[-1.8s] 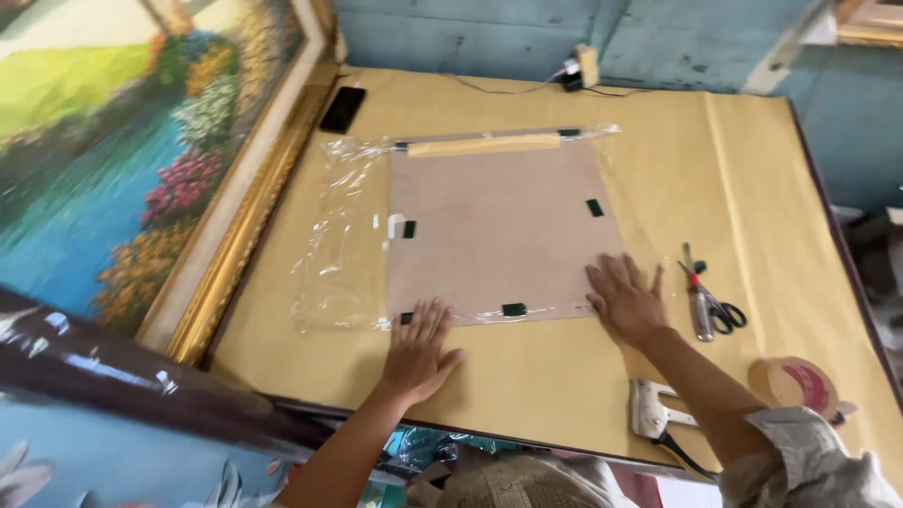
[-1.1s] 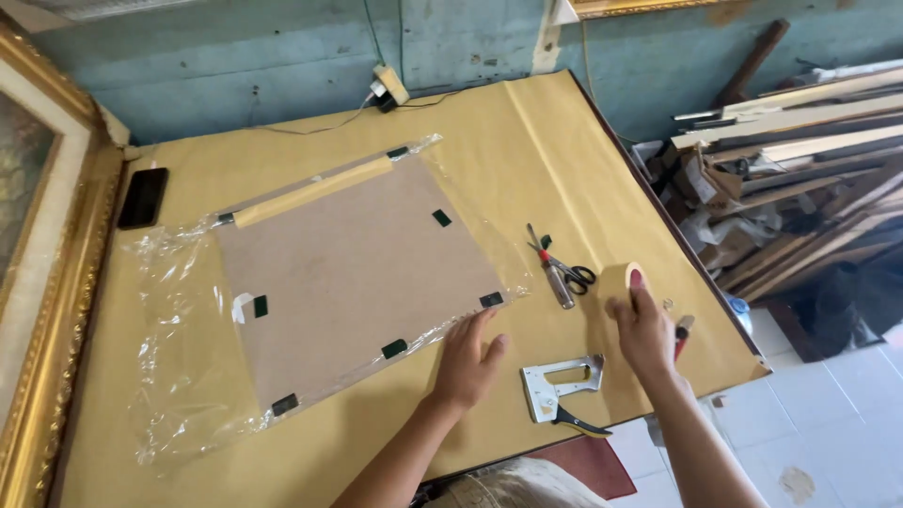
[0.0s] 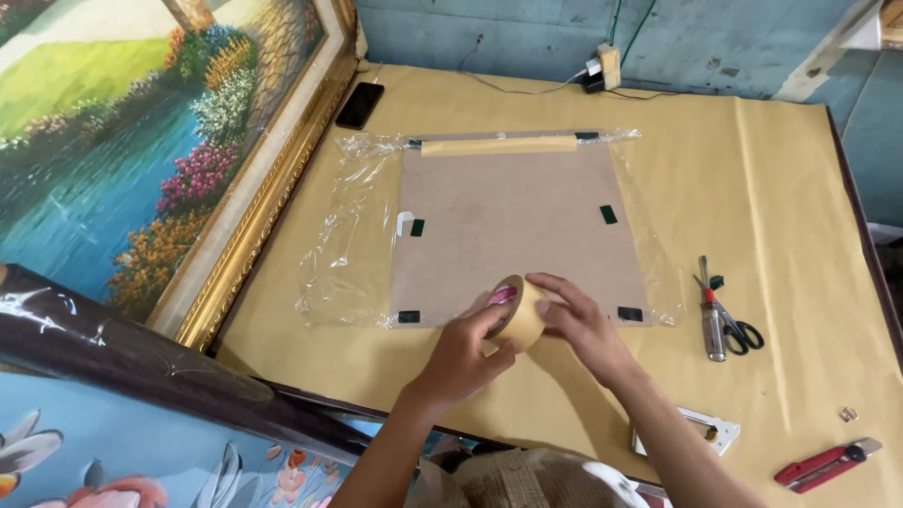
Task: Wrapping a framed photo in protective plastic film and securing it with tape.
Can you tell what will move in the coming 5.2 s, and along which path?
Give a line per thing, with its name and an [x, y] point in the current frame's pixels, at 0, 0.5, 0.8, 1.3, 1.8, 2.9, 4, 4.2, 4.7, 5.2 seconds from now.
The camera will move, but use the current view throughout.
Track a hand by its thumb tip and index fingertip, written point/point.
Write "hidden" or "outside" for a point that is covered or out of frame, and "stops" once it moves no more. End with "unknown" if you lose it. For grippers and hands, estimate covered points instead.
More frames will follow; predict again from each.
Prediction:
roll of tan packing tape: [515, 313] [503, 371] [502, 377] [536, 318] [371, 314] [356, 318] [352, 317] [355, 319] [364, 315] [371, 310]
left hand: [520, 348]/[525, 311] [505, 317]/[519, 325] [521, 315]/[529, 319] [529, 335]/[521, 319] [401, 311]/[380, 297] [392, 315]/[375, 295] [379, 306]/[380, 306] [389, 312]/[384, 304] [391, 310]/[369, 299] [409, 306]/[380, 295]
right hand: [536, 304]/[525, 276] [548, 359]/[519, 343] [530, 371]/[534, 356] [576, 296]/[589, 291] [651, 297]/[675, 279] [626, 320]/[655, 295] [564, 340]/[585, 304] [597, 324]/[635, 304] [388, 356]/[404, 310] [641, 339]/[651, 331]

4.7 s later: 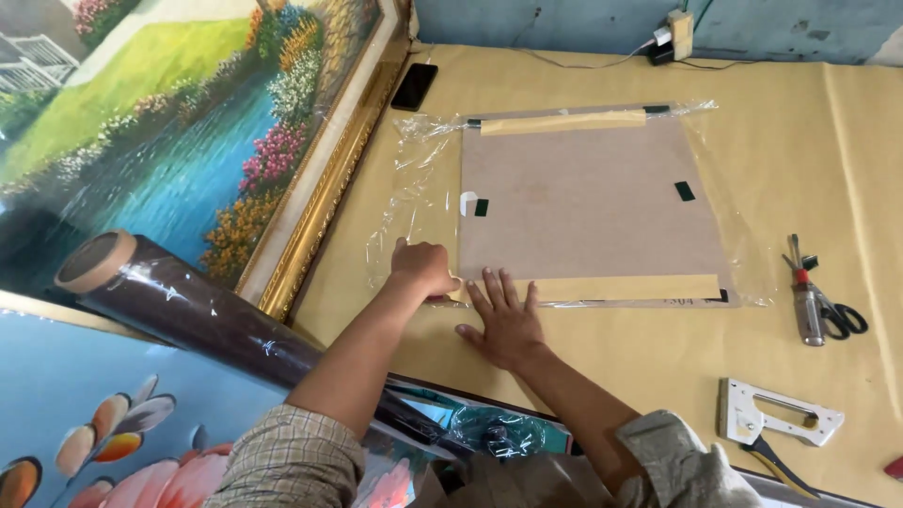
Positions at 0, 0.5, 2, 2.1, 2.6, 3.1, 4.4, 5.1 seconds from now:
roll of tan packing tape: [435, 288] [441, 281] [436, 276] [436, 277] [442, 250] [701, 291] outside outside
red utility knife: [895, 468] [895, 468] [480, 307] [481, 310] [488, 321] [773, 324] [806, 286] [808, 300]
left hand: [461, 282]/[437, 272] [483, 277]/[449, 268] [465, 269]/[452, 269] [465, 271]/[453, 270] [460, 244]/[449, 250] [723, 324]/[736, 312] [688, 332]/[665, 302] [588, 297]/[569, 309]
right hand: [458, 329]/[471, 285] [720, 317]/[732, 308] [464, 307]/[471, 278] [466, 310]/[473, 280] [482, 323]/[481, 313] [761, 295]/[746, 296] [760, 305]/[778, 279] [722, 244]/[716, 251]

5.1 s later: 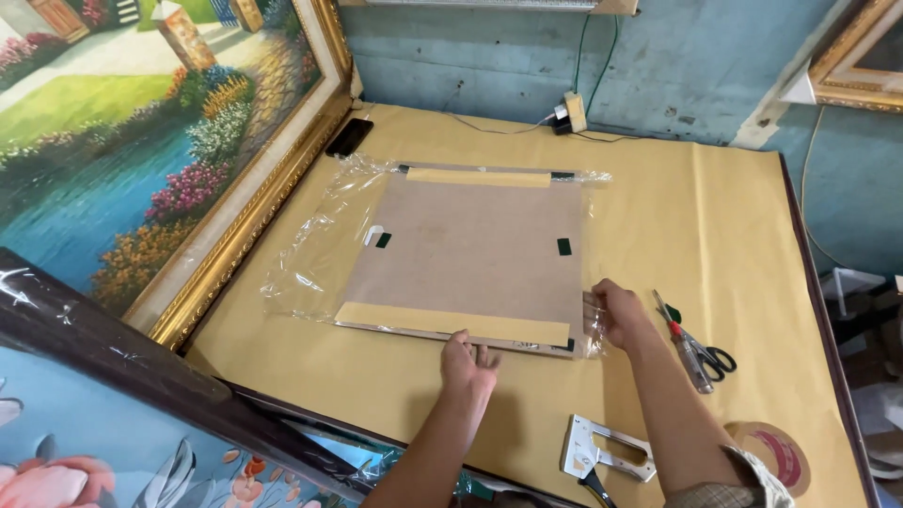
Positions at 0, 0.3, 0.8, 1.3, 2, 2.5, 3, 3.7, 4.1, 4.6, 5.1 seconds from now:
brown-backed photo panel in clear plastic film: [470, 251] [467, 235] [496, 203] [492, 243] [456, 250] [471, 251] stops
left hand: [465, 332]/[458, 344] [457, 307]/[423, 306] [402, 234]/[399, 228] [396, 251]/[399, 245] [399, 306]/[385, 283] [347, 358]/[354, 336] [388, 367]/[391, 355] [558, 356]/[560, 355] [563, 338]/[559, 338] [561, 337]/[558, 333] [538, 361]/[545, 334]
right hand: [591, 291]/[589, 297] [592, 254]/[579, 255] [534, 293]/[524, 292] [338, 434]/[340, 387] [548, 328]/[565, 313] [582, 376]/[570, 354] [582, 359]/[572, 335] [586, 349]/[574, 343] [577, 349]/[573, 343] [567, 345]/[559, 325] [564, 338]/[557, 339]

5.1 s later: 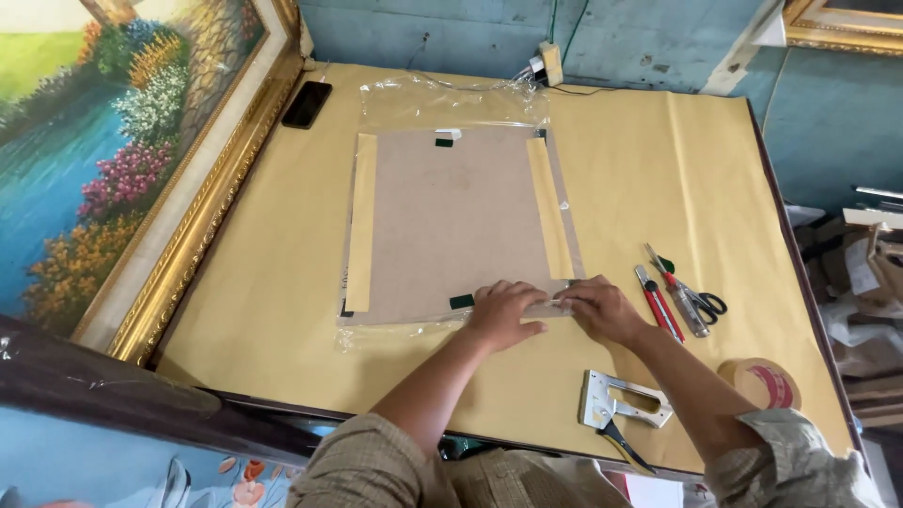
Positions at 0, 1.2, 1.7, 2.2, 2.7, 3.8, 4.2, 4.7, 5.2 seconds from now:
left hand: [543, 327]/[545, 298] [325, 357]/[327, 335] [353, 349]/[352, 333] [339, 305]/[339, 304] [339, 292]/[337, 299] [333, 295]/[342, 295] [338, 305]/[344, 301] [344, 293]/[344, 297] [343, 293]/[345, 298]
right hand: [564, 301]/[557, 302] [537, 293]/[534, 297] [535, 302]/[532, 306] [531, 302]/[529, 305] [533, 300]/[532, 305] [530, 300]/[529, 305] [532, 299]/[530, 303] [522, 304]/[516, 281] [466, 288]/[475, 293]

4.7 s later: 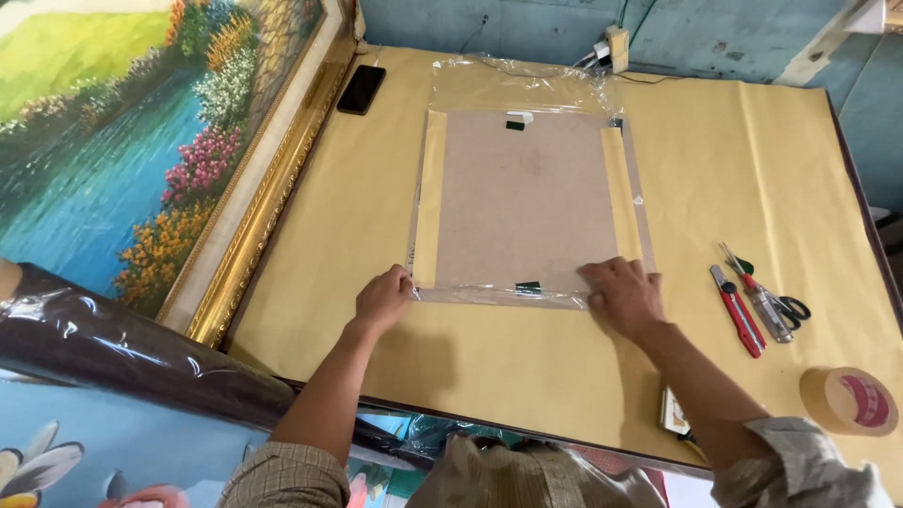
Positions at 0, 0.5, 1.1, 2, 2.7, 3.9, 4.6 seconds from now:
right hand: [593, 298]/[585, 274] [538, 280]/[545, 286] [523, 296]/[521, 290] [522, 292]/[524, 286] [520, 302]/[526, 291] [524, 293]/[524, 281] [520, 295]/[523, 280]

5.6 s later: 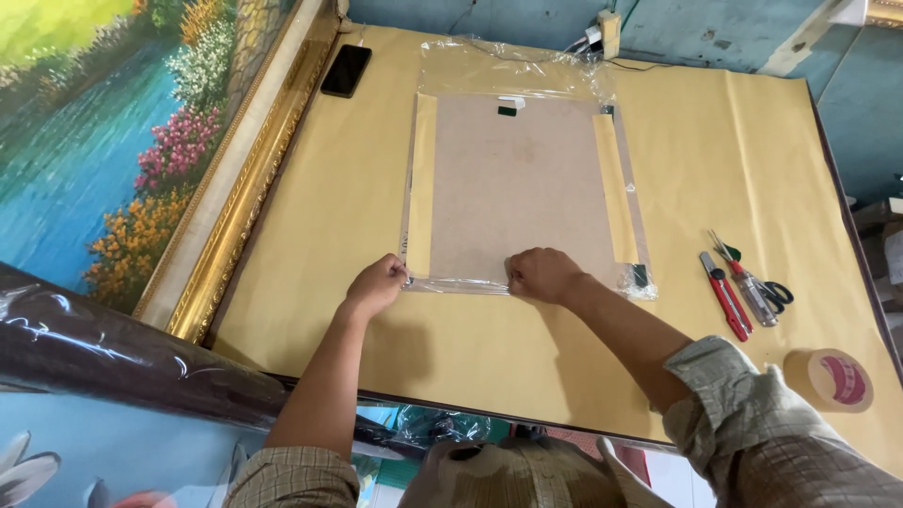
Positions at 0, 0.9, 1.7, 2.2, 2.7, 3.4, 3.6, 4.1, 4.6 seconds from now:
small scrap of dark green tape: hidden hidden hidden [518, 275] [516, 272] [555, 204] [565, 186] stops
right hand: [515, 284]/[520, 281] [512, 282]/[519, 280] [511, 282]/[521, 278] [520, 287]/[520, 279] [523, 283]/[526, 281] [542, 234]/[538, 233] [620, 202]/[630, 195] [574, 291]/[569, 268] [572, 294]/[570, 286]

